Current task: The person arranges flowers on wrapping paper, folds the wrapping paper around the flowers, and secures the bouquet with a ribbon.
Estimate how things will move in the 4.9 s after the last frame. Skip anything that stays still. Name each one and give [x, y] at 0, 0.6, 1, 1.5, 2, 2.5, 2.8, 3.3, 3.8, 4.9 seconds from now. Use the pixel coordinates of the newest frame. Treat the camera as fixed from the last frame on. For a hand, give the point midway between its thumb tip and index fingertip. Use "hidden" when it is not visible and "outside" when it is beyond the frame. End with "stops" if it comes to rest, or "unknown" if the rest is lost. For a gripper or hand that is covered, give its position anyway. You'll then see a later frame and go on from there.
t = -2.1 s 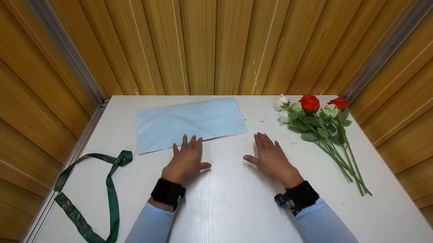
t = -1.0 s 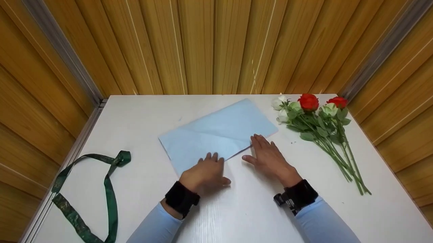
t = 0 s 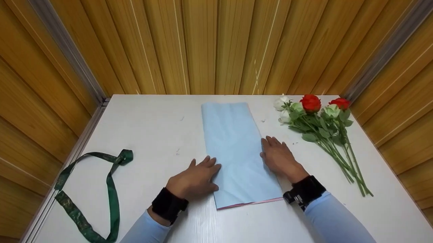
blue and pink wrapping paper: [238, 151] [230, 145] [231, 146] [231, 146] [231, 146] [235, 146] [237, 146] [245, 141] [236, 138] [245, 143]
left hand: [222, 178] [227, 174] [227, 170] unknown
right hand: [267, 148] [274, 157] [274, 163] [271, 163] [265, 157] [278, 152] [282, 155] [287, 143] [278, 142] unknown

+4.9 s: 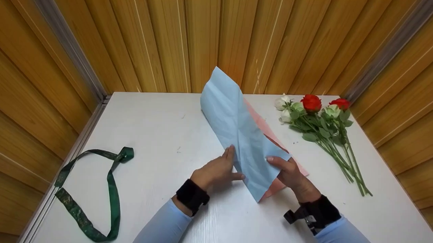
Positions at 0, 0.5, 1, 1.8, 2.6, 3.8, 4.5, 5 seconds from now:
blue and pink wrapping paper: [246, 142] [237, 151] [231, 156] [233, 159] stops
left hand: [239, 162] [175, 120] [198, 146] [201, 166] unknown

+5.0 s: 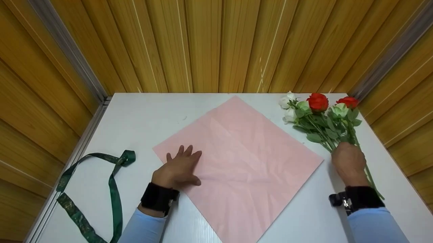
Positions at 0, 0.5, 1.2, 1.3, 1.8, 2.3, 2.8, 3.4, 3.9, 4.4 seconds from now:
white rose with long stem: [318, 130] [315, 125] [269, 118] [258, 120] [232, 127] [228, 127] stops
right hand: [344, 157] [339, 155] [285, 144] [274, 146] [244, 152] [238, 155] [238, 159] [237, 159] [236, 159] [253, 153]

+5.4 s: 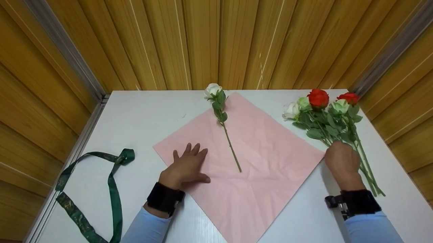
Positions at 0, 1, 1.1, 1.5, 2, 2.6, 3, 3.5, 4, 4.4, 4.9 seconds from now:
pale green rose: [328, 134] [327, 133] [327, 133] [318, 123] [285, 118] [238, 123] [234, 124] stops
right hand: [337, 156] [343, 160] [343, 159] [336, 152] [293, 143] [248, 147] [242, 146] [241, 151] [240, 150] [240, 149] [246, 148]

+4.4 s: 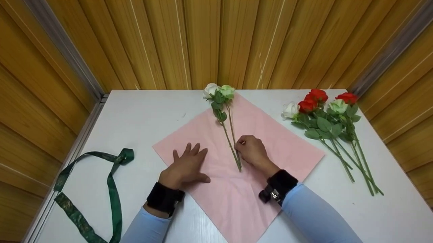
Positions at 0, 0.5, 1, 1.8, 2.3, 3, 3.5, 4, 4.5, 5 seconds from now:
white rose with short stem: [316, 132] [316, 132] [316, 132] [316, 132] [317, 134] [310, 130] [302, 137] [302, 131] [300, 126] [264, 114]
right hand: [239, 149] [246, 148] [273, 143] [330, 153] [340, 157] [331, 152] [330, 153] [325, 156] [319, 149] [269, 142]

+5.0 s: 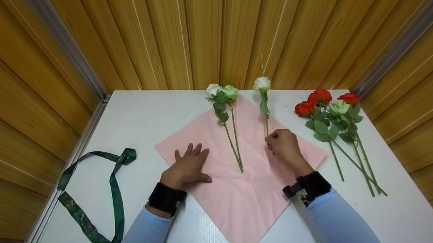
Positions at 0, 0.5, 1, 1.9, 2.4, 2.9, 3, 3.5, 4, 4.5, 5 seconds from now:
white rose with short stem: [266, 115] [244, 122] stops
right hand: [271, 142] [248, 148] [246, 147] [248, 145] [271, 145] [304, 149] [310, 150] [336, 155] [351, 163] [361, 171] [357, 169]

